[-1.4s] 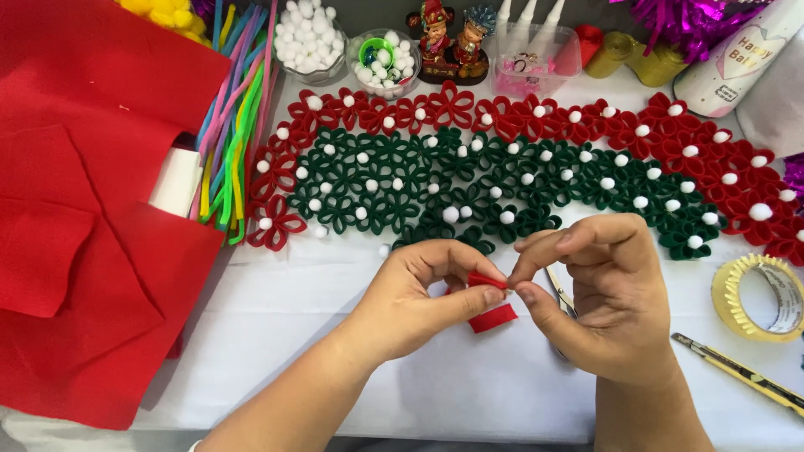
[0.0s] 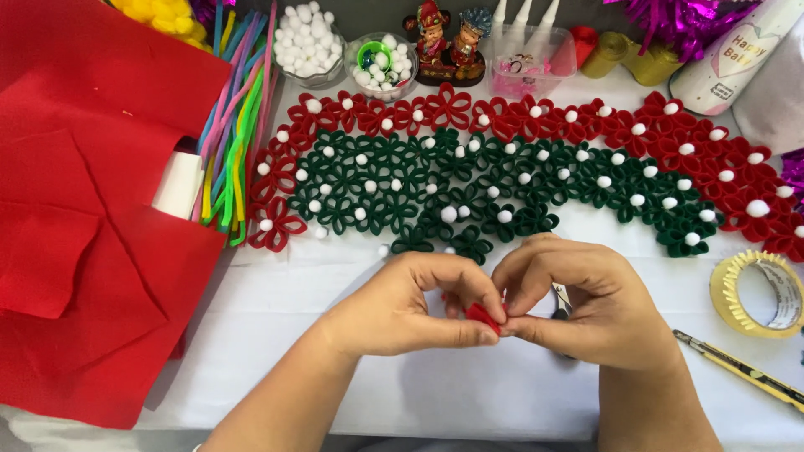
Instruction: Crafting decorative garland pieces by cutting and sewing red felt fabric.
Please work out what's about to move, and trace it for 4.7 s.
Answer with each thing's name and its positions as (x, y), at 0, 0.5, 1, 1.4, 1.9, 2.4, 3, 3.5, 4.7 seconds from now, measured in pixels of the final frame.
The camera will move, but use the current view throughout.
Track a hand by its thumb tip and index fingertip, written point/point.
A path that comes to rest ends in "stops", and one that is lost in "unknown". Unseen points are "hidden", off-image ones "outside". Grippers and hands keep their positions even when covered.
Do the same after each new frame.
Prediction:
folded red felt petal: (484, 316) (469, 280) (434, 296) (432, 285) (438, 294) (431, 297) (431, 297) hidden hidden
left hand: (489, 341)/(495, 321) (471, 295)/(466, 266) (454, 286)/(430, 282) (417, 297)/(436, 280) (428, 301)/(446, 291) (430, 310)/(434, 296) (416, 302)/(421, 294) (436, 290)/(440, 281) (437, 285)/(435, 271)
right hand: (503, 337)/(523, 323) (506, 299)/(511, 291) (510, 329)/(511, 331) (509, 328)/(511, 326) (507, 327)/(503, 323) (506, 326)/(501, 320) (505, 326)/(501, 314) (504, 328)/(500, 312) (501, 326)/(494, 303)

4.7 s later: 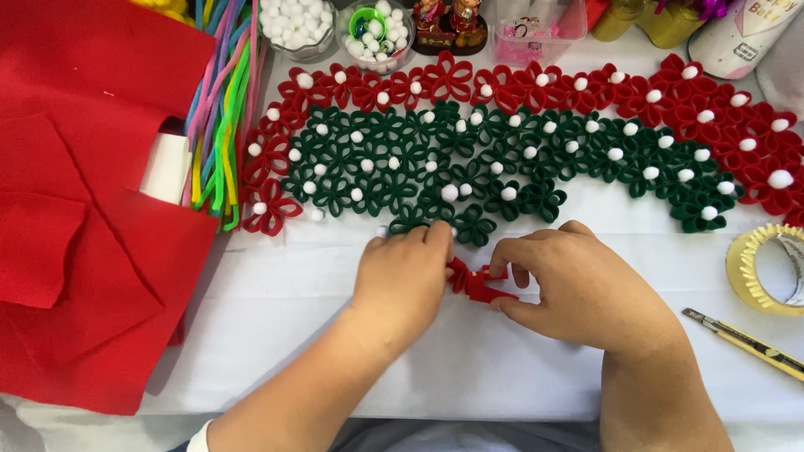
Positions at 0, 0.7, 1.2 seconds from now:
small red felt strip: (494, 295) (502, 297) (504, 269)
left hand: (441, 267)/(439, 252) (452, 262)/(452, 246) (496, 273)/(504, 237)
right hand: (507, 308)/(500, 285) (514, 307)/(518, 305) (511, 279)/(509, 261)

